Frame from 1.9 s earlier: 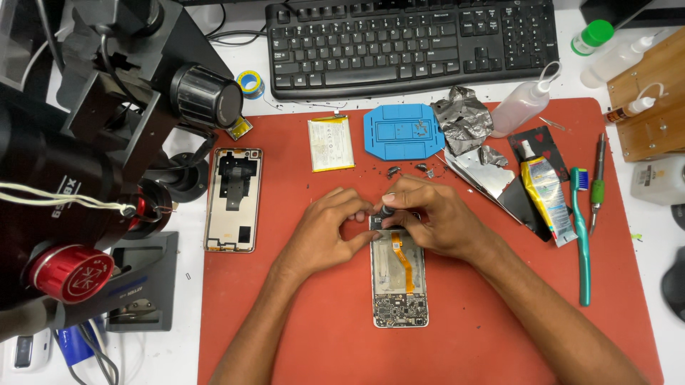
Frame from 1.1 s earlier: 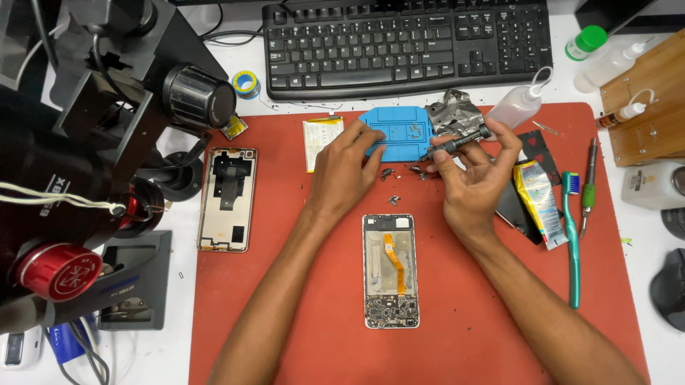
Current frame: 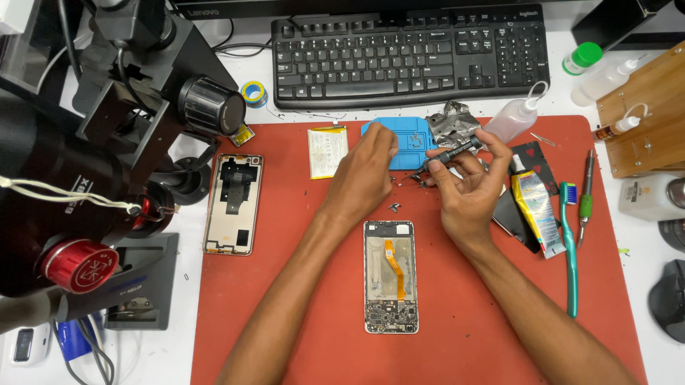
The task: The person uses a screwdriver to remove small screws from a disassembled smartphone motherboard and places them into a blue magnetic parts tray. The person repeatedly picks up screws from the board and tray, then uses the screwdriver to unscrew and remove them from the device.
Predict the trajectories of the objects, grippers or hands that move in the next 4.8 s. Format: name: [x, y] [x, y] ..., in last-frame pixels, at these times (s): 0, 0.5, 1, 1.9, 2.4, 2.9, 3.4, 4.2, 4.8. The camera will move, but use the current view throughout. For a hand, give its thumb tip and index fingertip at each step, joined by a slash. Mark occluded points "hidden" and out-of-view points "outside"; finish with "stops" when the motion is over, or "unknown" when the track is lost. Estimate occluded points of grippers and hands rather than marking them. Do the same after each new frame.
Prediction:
dark grey precision screwdriver: [448, 156] [441, 170] [433, 185] [432, 185] [435, 191] [437, 191] [434, 187] [394, 207] [382, 214]
left hand: [383, 155]/[394, 147] [379, 208]/[374, 170] [384, 223]/[383, 187] [384, 220]/[381, 191] [386, 214]/[376, 195] [387, 210]/[377, 211] [365, 199]/[353, 189] [365, 202]/[368, 196] [366, 203]/[370, 198]
right hand: [434, 161]/[479, 130] [431, 174]/[477, 140] [431, 190]/[470, 153] [426, 193]/[468, 155] [422, 197]/[477, 166] [423, 196]/[478, 167] [422, 194]/[468, 158] [384, 220]/[407, 178] [372, 225]/[387, 192]

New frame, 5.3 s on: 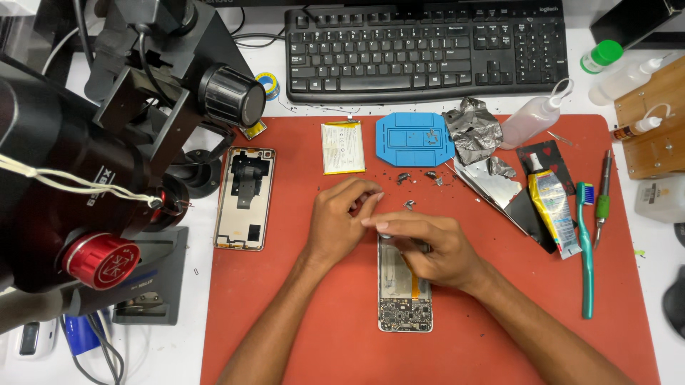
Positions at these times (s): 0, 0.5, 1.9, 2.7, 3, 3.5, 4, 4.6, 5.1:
left hand: [378, 195]/[382, 192] [366, 187]/[370, 183] [369, 190]/[373, 187] stops
right hand: [385, 235]/[373, 226] [377, 235]/[386, 216] [381, 237]/[392, 221] [379, 242]/[392, 228] [386, 235]/[389, 221] stops

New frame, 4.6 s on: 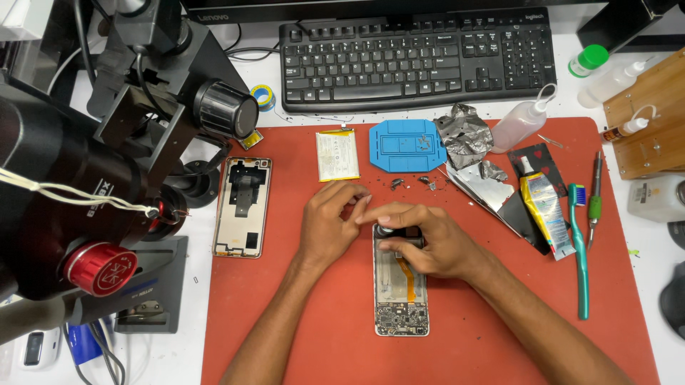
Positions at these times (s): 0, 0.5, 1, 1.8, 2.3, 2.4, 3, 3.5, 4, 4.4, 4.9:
dark grey precision screwdriver: [383, 230] [383, 229] [381, 232] [382, 229] [379, 228] [378, 230] [379, 231] [400, 208] [473, 148] stops
left hand: [366, 198]/[369, 196] [367, 198]/[370, 196] [367, 198]/[369, 196] [367, 199]/[370, 197] [367, 198]/[369, 196] [366, 198]/[369, 196] [367, 199]/[368, 197] [365, 197]/[367, 195] [391, 151]/[392, 145] [397, 144]/[402, 144] [385, 144]/[394, 153]
right hand: [373, 246]/[376, 224] [372, 244]/[379, 220] [371, 239]/[376, 225] [374, 239]/[377, 220] [374, 235]/[377, 218] [375, 237]/[378, 222] [372, 239]/[376, 223] [387, 224]/[402, 184] [461, 154]/[505, 124] stops

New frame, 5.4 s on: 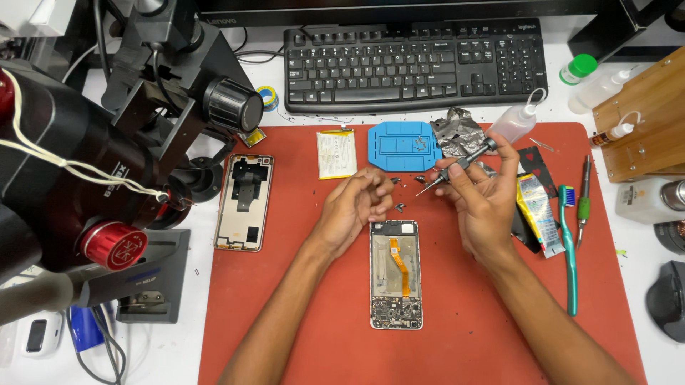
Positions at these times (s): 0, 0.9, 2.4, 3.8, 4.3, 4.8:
dark grey precision screwdriver: [458, 167] [452, 191] [446, 205] [444, 213] [449, 211] [449, 210]
left hand: [372, 176]/[376, 183] [380, 192]/[389, 210] [382, 197]/[390, 210] stops
right hand: [453, 166]/[492, 133] [445, 195]/[487, 161] [424, 204]/[467, 191] [422, 210]/[469, 207] [422, 207]/[470, 202] [424, 207]/[471, 201]

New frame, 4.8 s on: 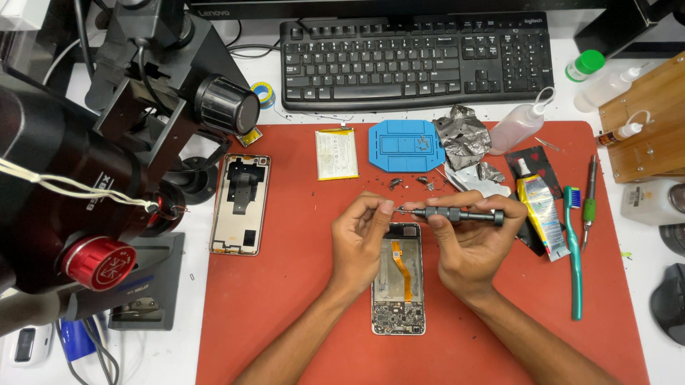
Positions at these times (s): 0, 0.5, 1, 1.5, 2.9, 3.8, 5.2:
dark grey precision screwdriver: [455, 215] [458, 214] [451, 215] [449, 221] [447, 228] [468, 185] [395, 223]
left hand: [388, 202]/[395, 210] [389, 203]/[395, 211] [386, 201]/[396, 209] [386, 201]/[398, 206] [388, 202]/[398, 207] [356, 184]/[369, 185] [372, 193]/[368, 191]
right hand: [428, 212]/[478, 205] [436, 210]/[484, 199] [427, 213]/[478, 205] [429, 219]/[475, 217] [426, 227]/[472, 229] [454, 191]/[515, 153] [381, 239]/[398, 215]

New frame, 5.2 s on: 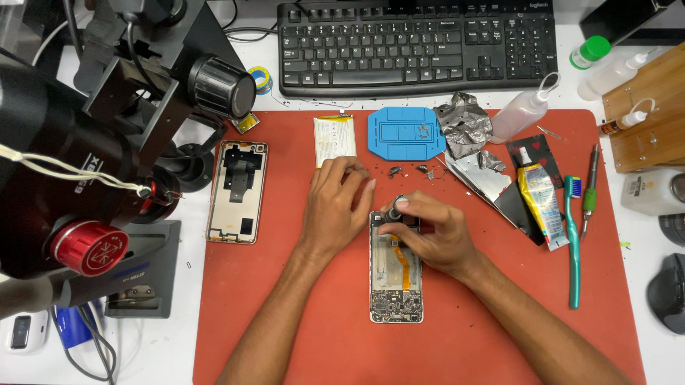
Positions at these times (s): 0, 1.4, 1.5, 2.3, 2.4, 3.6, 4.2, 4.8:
left hand: [372, 182]/[368, 179] [346, 167]/[341, 153] [347, 168]/[340, 151] [348, 171]/[336, 148] [349, 171]/[337, 149] [370, 189]/[345, 151] stops

